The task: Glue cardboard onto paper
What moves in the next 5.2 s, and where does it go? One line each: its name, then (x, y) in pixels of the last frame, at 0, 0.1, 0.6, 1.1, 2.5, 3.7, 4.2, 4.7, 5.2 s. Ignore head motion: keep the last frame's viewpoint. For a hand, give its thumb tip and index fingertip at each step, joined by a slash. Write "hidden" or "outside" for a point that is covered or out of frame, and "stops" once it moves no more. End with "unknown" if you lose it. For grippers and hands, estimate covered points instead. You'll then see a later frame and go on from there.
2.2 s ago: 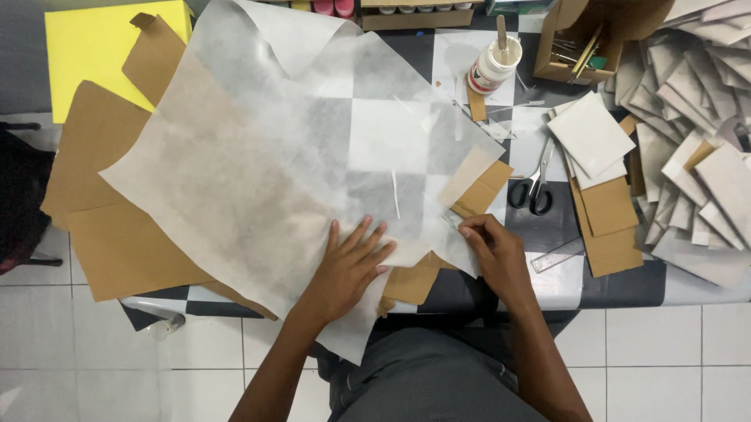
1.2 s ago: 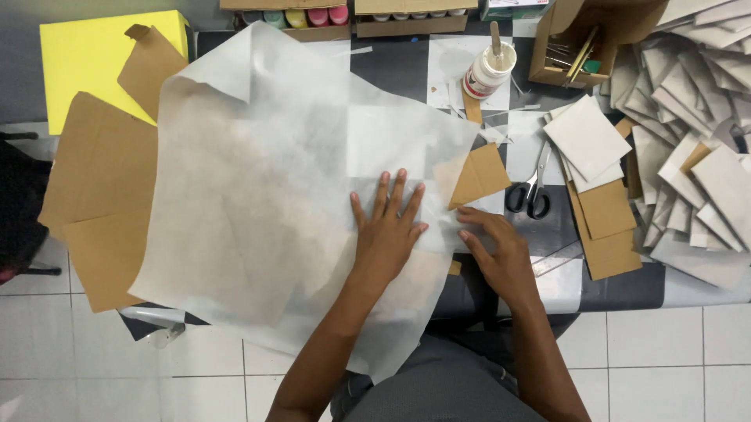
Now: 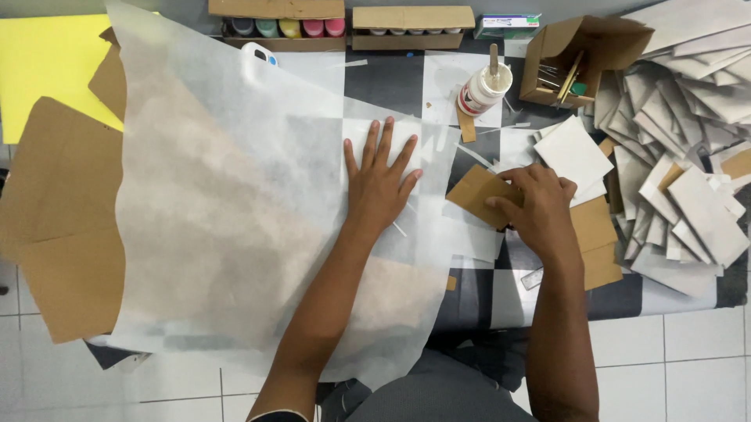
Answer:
small brown cardboard rectangle: (483, 196) (505, 178) (432, 143) (429, 146) (462, 176) (449, 196) (449, 188) (457, 187) (457, 187)
white glue jar with red label: (483, 89) (483, 89) (483, 89) (483, 89) (483, 89) (483, 89) (483, 89) (520, 96) (494, 125)
wooden glue stick: (494, 62) (494, 62) (494, 62) (494, 62) (494, 62) (494, 62) (519, 52) (548, 103) (524, 139)
left hand: (420, 170)/(416, 138) (424, 175)/(416, 140) (428, 188)/(421, 137) (411, 168)/(412, 139) (436, 172)/(433, 166) (434, 186)/(456, 154) (433, 177)/(434, 153) (496, 122)/(501, 48) (483, 148)/(483, 104)
right hand: (492, 200)/(501, 176) (510, 185)/(515, 173) (432, 141)/(441, 117) (437, 156)/(454, 125) (498, 176)/(495, 159) (517, 133)/(517, 121) (513, 39)/(512, 30) (517, 96)/(513, 92) (526, 149)/(524, 151)

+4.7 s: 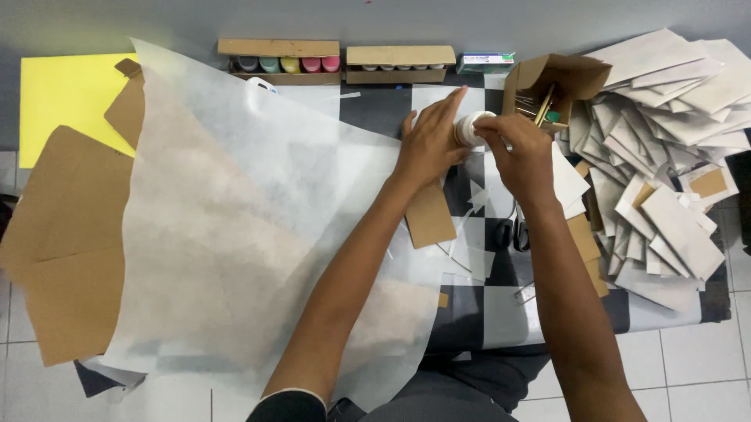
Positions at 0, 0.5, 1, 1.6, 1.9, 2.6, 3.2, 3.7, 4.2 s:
white glue jar with red label: (472, 130) (446, 157) (438, 165) (438, 163) (439, 163) (439, 162) (414, 139) stops
wooden glue stick: (495, 136) (468, 169) (451, 180) (454, 179) (452, 178) (462, 175) (486, 176) (440, 187) (437, 185)
left hand: (466, 152)/(464, 87) (452, 175)/(449, 137) (444, 181)/(442, 147) (447, 179)/(440, 145) (448, 179)/(441, 146) (450, 179)/(439, 145) (428, 158)/(403, 124) (391, 175)/(388, 110) (395, 197)/(393, 119)
right hand: (479, 129)/(474, 126) (485, 176)/(483, 178) (456, 175)/(449, 184) (460, 180)/(457, 185) (456, 181)/(453, 184) (476, 178)/(476, 178) (525, 187)/(531, 181) (467, 193)/(474, 189) (467, 191)/(472, 189)

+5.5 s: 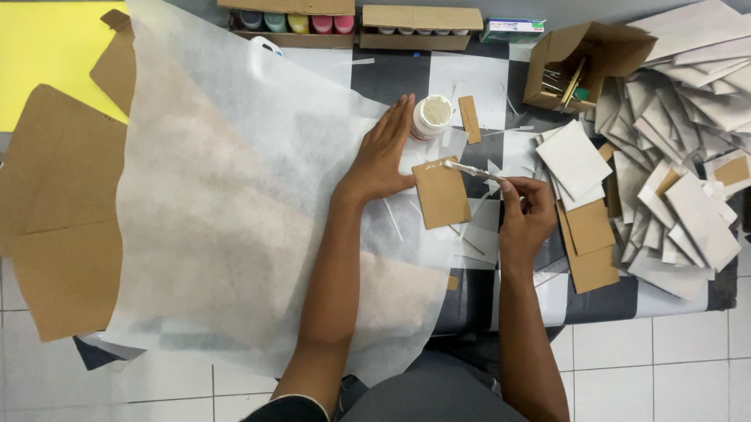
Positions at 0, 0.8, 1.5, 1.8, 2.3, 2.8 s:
wooden glue stick: (476, 172) (463, 173) (449, 177) (451, 180) (450, 182) (448, 185)
right hand: (502, 179)/(509, 182) (487, 183)/(493, 183) (473, 185)/(478, 186) (477, 187)/(480, 188) (478, 187)/(479, 185) (476, 192)/(477, 192)

